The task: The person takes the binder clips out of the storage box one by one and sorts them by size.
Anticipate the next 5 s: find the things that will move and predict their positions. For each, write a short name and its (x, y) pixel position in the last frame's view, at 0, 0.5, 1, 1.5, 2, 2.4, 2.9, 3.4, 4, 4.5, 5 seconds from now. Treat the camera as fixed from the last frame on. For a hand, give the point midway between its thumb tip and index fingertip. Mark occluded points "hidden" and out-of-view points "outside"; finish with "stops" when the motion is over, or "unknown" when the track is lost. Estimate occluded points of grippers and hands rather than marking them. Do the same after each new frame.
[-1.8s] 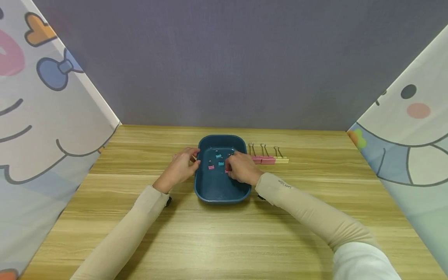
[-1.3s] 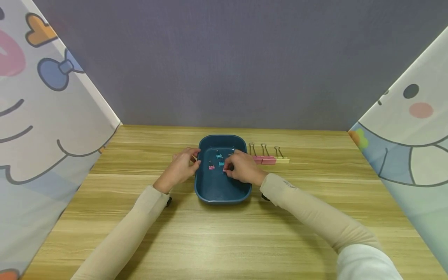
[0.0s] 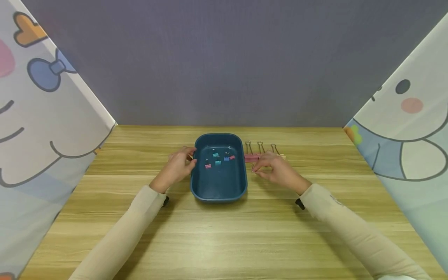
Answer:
right hand: (256, 175) (253, 179) (252, 178) (251, 175) (247, 166) (238, 168) (230, 164) (227, 162) (226, 159) stops

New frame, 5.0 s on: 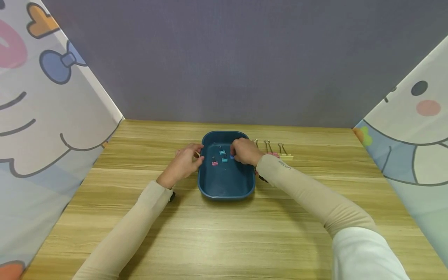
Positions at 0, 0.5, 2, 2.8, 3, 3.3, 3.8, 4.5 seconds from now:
small blue binder clip: (233, 157) (233, 159) (244, 149) (261, 158) (266, 166) (269, 174) (268, 175) (262, 174)
right hand: (232, 157) (233, 160) (246, 152) (266, 163) (270, 169) (273, 178) (270, 178) (265, 177)

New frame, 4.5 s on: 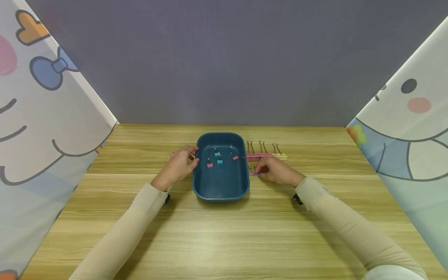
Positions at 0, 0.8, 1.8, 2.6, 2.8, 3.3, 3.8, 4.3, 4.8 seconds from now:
right hand: (259, 178) (258, 167) (233, 164) (221, 162) (219, 162) (218, 163) (218, 164) stops

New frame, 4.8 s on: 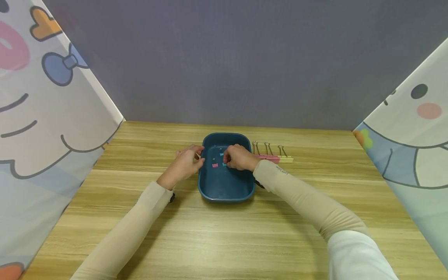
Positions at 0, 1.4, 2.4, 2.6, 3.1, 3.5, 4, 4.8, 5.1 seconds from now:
small teal binder clip: (225, 165) (241, 156) (271, 170) (272, 174) (270, 176) stops
right hand: (225, 167) (242, 159) (274, 175) (275, 177) (273, 178) (272, 179) (267, 173) (244, 162) (239, 160)

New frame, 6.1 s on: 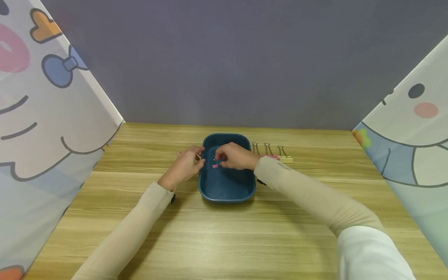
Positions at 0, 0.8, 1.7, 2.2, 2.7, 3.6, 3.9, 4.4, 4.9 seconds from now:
small pink binder clip: (215, 166) (215, 166) (217, 169) (222, 165) (234, 152) (259, 156) (272, 161) (275, 175) (275, 176)
right hand: (218, 165) (215, 168) (218, 173) (221, 167) (235, 155) (263, 159) (274, 166) (278, 178) (278, 180)

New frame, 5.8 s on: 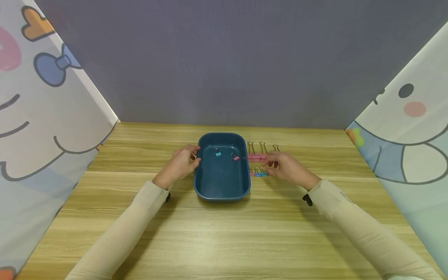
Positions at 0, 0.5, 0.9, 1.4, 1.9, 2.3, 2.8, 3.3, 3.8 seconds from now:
small pink binder clip: (236, 158) (236, 158) (236, 158) hidden hidden hidden (230, 162) (229, 164) (229, 158)
right hand: (265, 171) (249, 163) (236, 160) (231, 161) (231, 159) (235, 160) (229, 164) (229, 166) (229, 161)

